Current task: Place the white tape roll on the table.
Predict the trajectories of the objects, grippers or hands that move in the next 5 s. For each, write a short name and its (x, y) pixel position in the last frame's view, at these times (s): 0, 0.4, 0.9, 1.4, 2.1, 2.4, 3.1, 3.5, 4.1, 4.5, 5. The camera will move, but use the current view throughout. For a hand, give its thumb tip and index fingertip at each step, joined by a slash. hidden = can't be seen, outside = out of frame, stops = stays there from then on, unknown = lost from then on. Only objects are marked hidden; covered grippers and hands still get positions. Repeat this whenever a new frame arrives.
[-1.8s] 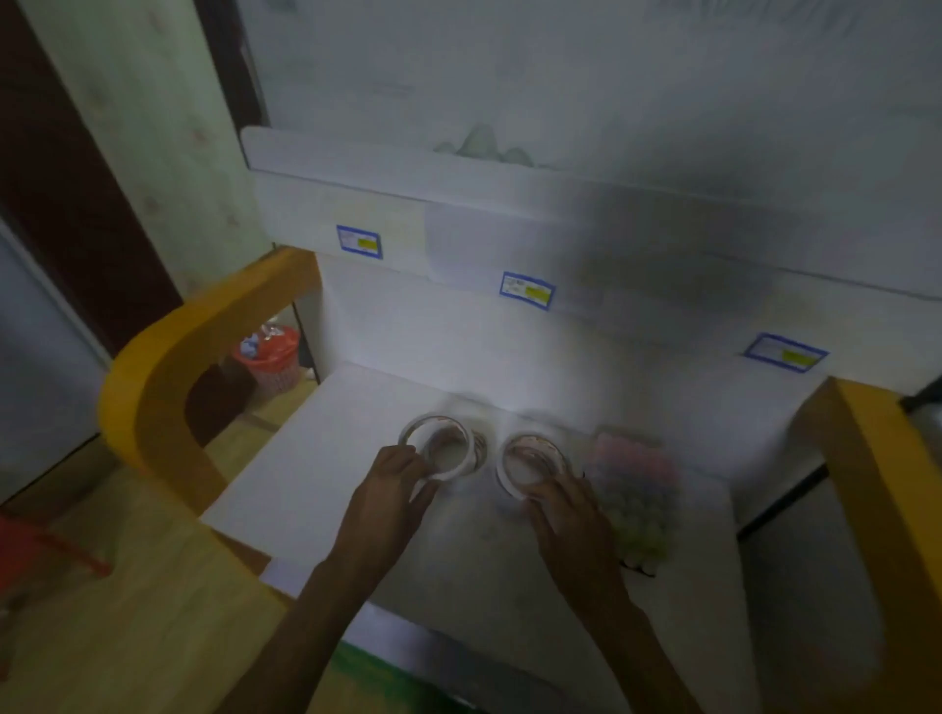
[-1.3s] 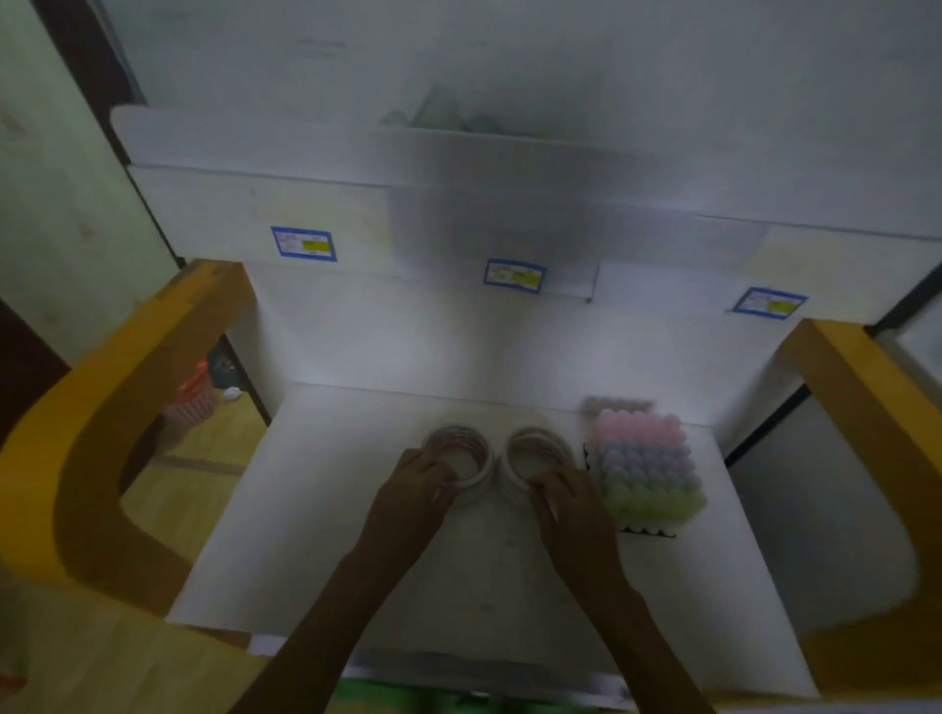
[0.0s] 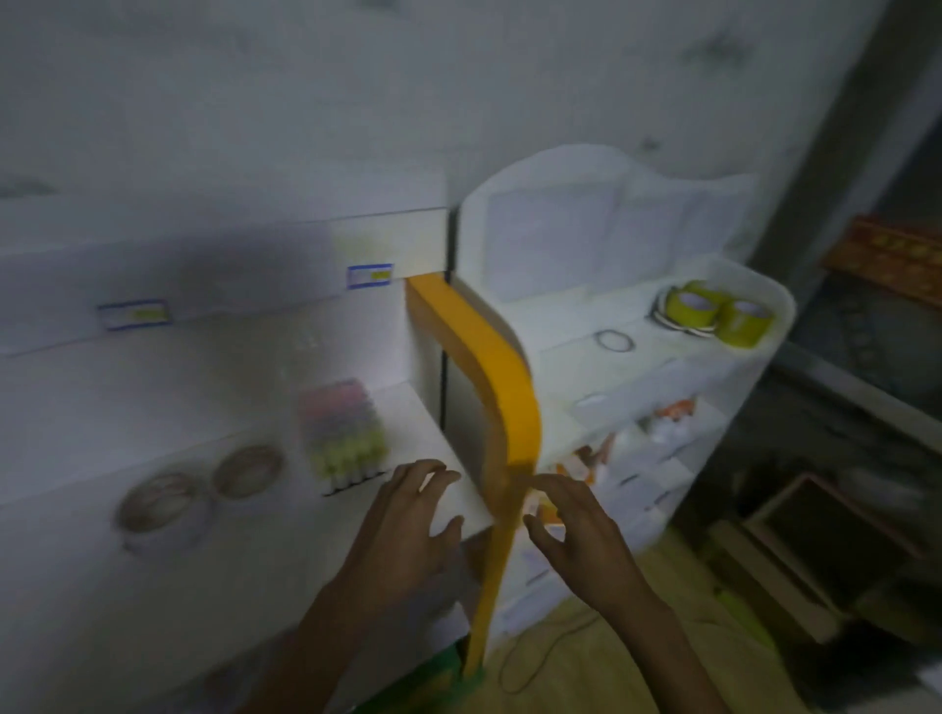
white tape roll: (614, 340) (614, 340) (614, 340) (614, 340) (614, 340) (619, 343) (659, 303) (654, 298) (658, 292) (658, 291) (644, 304)
white tape roll: hidden hidden hidden hidden hidden hidden hidden (709, 308) (709, 308) (706, 310) (701, 279)
yellow tape roll: (690, 306) (690, 306) (690, 306) (690, 306) (690, 306) (690, 306) (688, 307) (657, 327) (644, 335) stops
left hand: (459, 516)/(456, 478) (655, 531)/(658, 481) (701, 421)/(685, 399) (667, 355)/(650, 347) (643, 348)/(635, 348) (640, 349)/(638, 352) (681, 310)/(670, 312) (677, 307)/(666, 310) (674, 304)/(664, 303) (674, 303)/(662, 306) (659, 318)/(649, 320)
right hand: (526, 516)/(523, 482) (742, 556)/(741, 517) (772, 434)/(768, 413) (711, 350)/(701, 341) (696, 309)/(683, 304) (707, 311)/(697, 302) (706, 313)/(698, 316) (680, 328)/(673, 330) (694, 325)/(686, 320) (702, 334)/(700, 323) (702, 296)/(694, 298)

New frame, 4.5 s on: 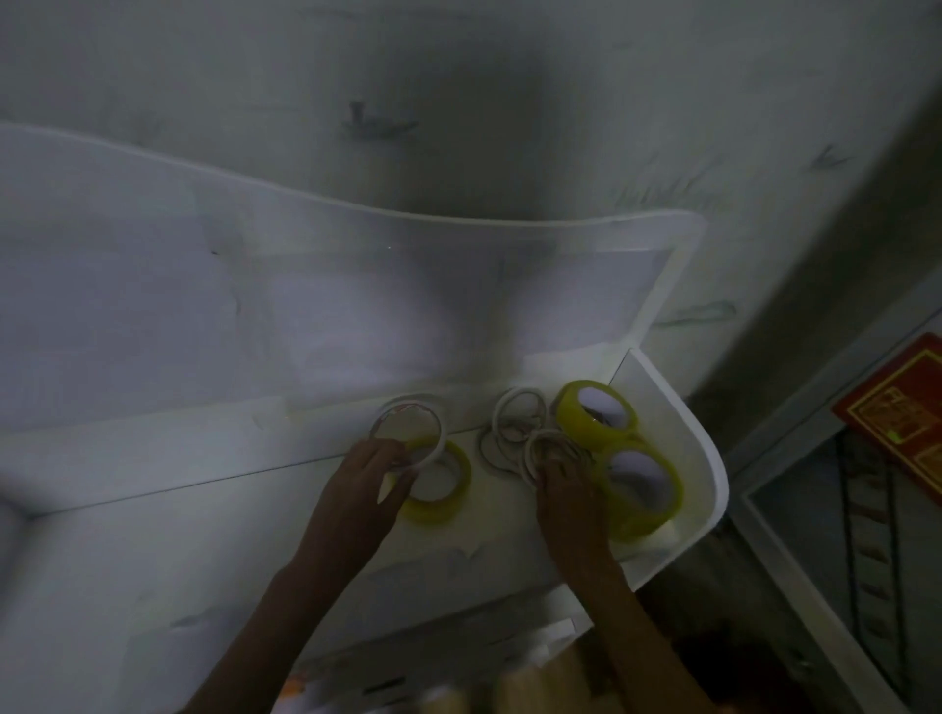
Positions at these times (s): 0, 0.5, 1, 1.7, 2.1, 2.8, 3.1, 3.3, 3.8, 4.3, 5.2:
white tape roll: (406, 434) (317, 478) outside hidden hidden outside outside outside outside outside hidden
white tape roll: (555, 458) (464, 446) (194, 603) hidden hidden outside outside outside outside outside hidden
left hand: (414, 473)/(406, 467) (327, 523)/(322, 513) outside unknown
right hand: (547, 493)/(548, 474) (476, 471)/(470, 466) (236, 624)/(219, 622) unknown

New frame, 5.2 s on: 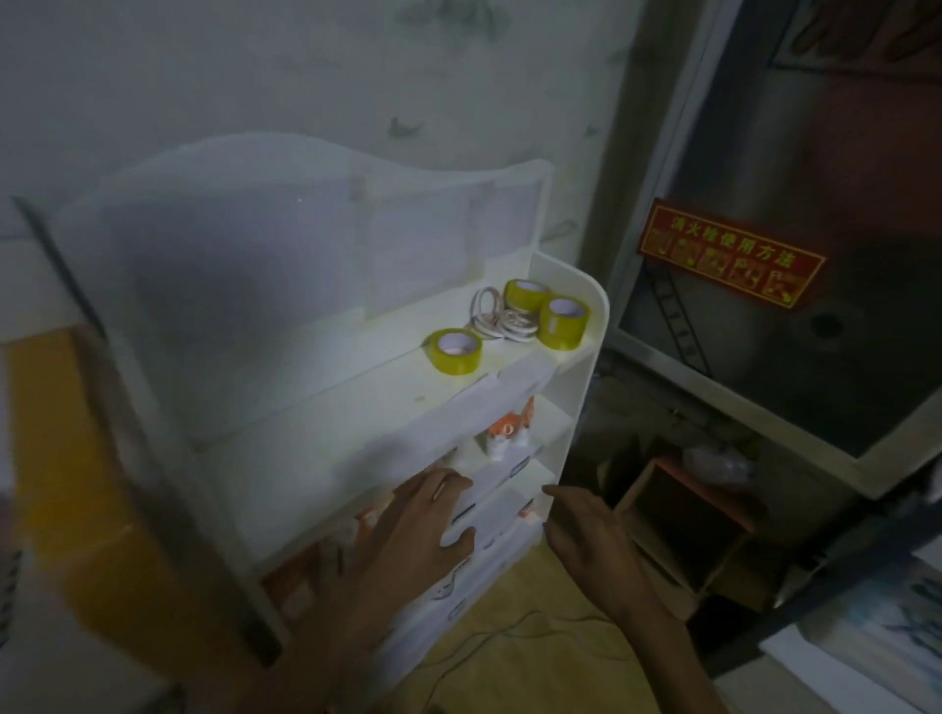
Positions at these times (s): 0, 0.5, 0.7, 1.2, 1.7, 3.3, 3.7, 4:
white tape roll: (486, 305) (486, 305) (486, 305) (486, 305) (486, 305) (478, 316) (475, 310) (453, 314)
white tape roll: (515, 322) (515, 322) (515, 322) (515, 322) (520, 323) (532, 319) (532, 313) (512, 307)
left hand: (478, 518)/(472, 481) (517, 371)/(508, 352) (505, 355)/(495, 338) (502, 327)/(486, 317) (496, 325)/(482, 313) (482, 321)/(479, 316) (485, 318)/(474, 316) (474, 324)/(458, 323)
right hand: (545, 518)/(544, 486) (567, 376)/(563, 359) (551, 356)/(548, 337) (522, 331)/(516, 324) (524, 330)/(519, 326) (540, 327)/(532, 324) (538, 323)/(532, 320) (522, 316)/(514, 315)

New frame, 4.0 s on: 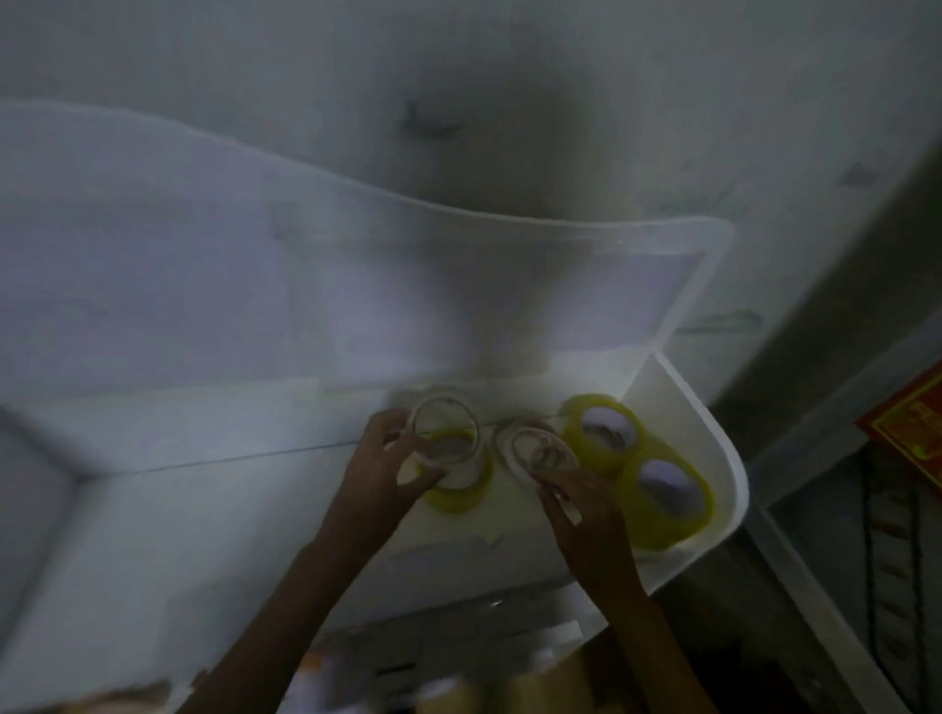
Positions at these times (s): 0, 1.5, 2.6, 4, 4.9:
white tape roll: (445, 430) hidden outside outside outside
white tape roll: (542, 458) outside outside outside outside
right hand: (544, 488)/(536, 476) outside outside outside outside

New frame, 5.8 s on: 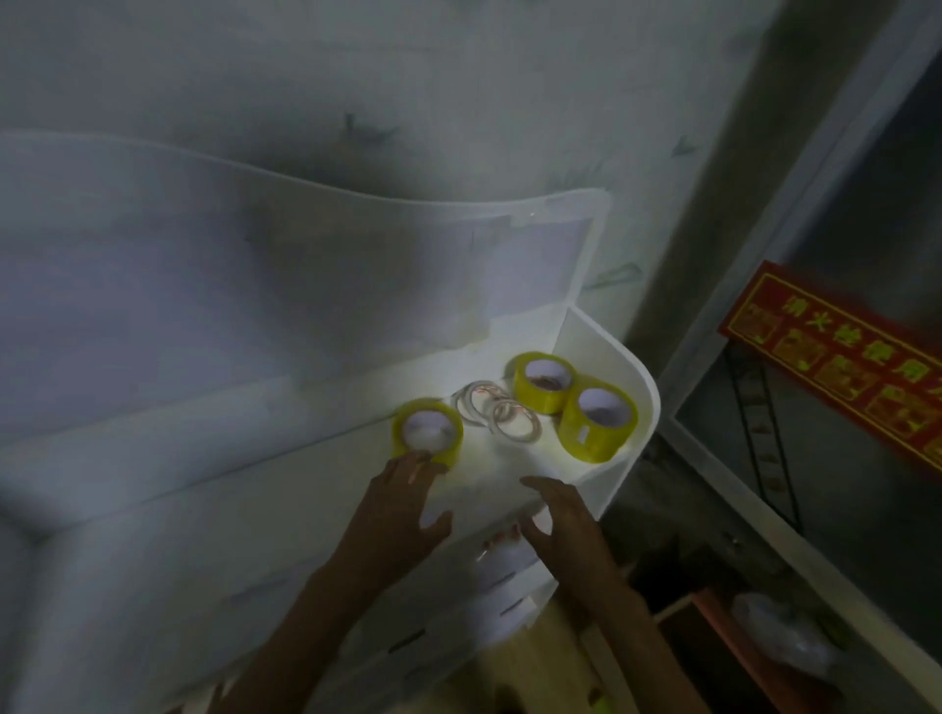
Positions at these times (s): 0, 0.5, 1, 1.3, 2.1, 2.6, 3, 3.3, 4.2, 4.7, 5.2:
white tape roll: (487, 400) (487, 400) (487, 400) (485, 405) (485, 404) (417, 446) (160, 687) outside hidden hidden outside
white tape roll: (514, 421) (515, 421) (523, 406) (515, 396) (533, 382) (501, 404) (329, 537) outside hidden outside outside
left hand: (449, 511)/(440, 466) (469, 460)/(453, 420) (489, 440)/(477, 408) (485, 440)/(473, 426) (496, 427)/(483, 424) (433, 476)/(413, 480) outside outside unknown
right hand: (517, 508)/(520, 477) (520, 445)/(517, 445) (533, 421)/(525, 422) (526, 412)/(519, 408) (542, 403)/(529, 406) (508, 433)/(496, 433) (345, 586)/(327, 580) outside unknown

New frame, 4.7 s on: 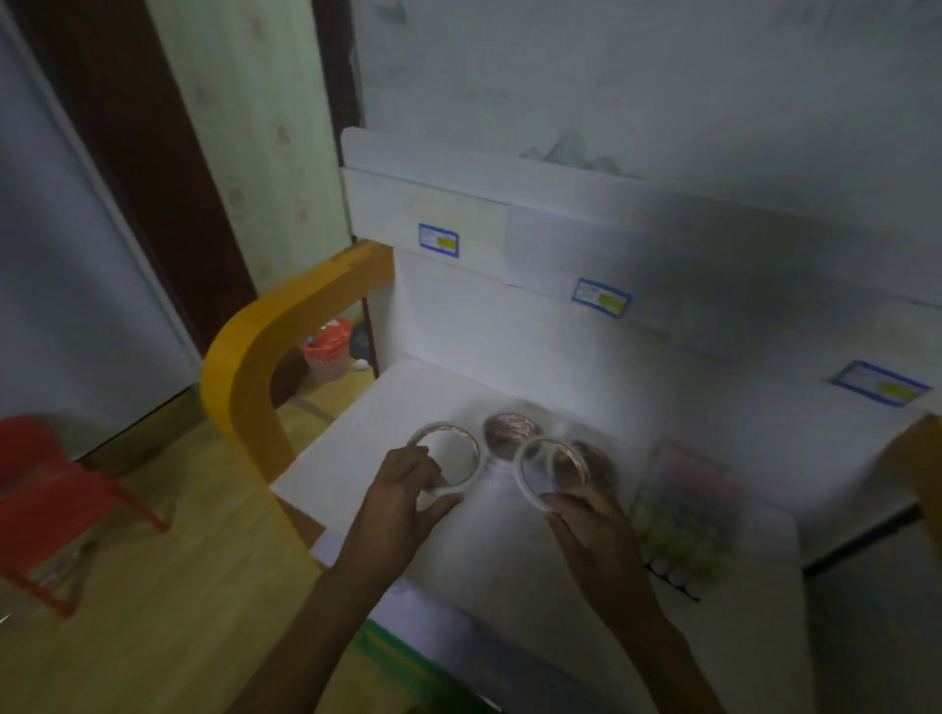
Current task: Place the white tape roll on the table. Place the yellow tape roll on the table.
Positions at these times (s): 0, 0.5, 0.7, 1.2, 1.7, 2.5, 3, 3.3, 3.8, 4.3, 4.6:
white tape roll: (445, 458) (504, 429) (506, 429) (506, 430) (506, 431) hidden hidden hidden hidden hidden hidden
white tape roll: (552, 473) (584, 462) (576, 460) (576, 464) (580, 457) hidden hidden hidden hidden hidden hidden
left hand: (461, 495)/(438, 487) (502, 458)/(488, 448) (505, 458)/(491, 448) (501, 470)/(498, 453) (599, 534)/(617, 496) outside outside outside outside outside outside
right hand: (556, 509)/(546, 499) (585, 497)/(586, 480) (576, 494)/(576, 478) (574, 505)/(574, 487) (679, 598)/(703, 566) unknown

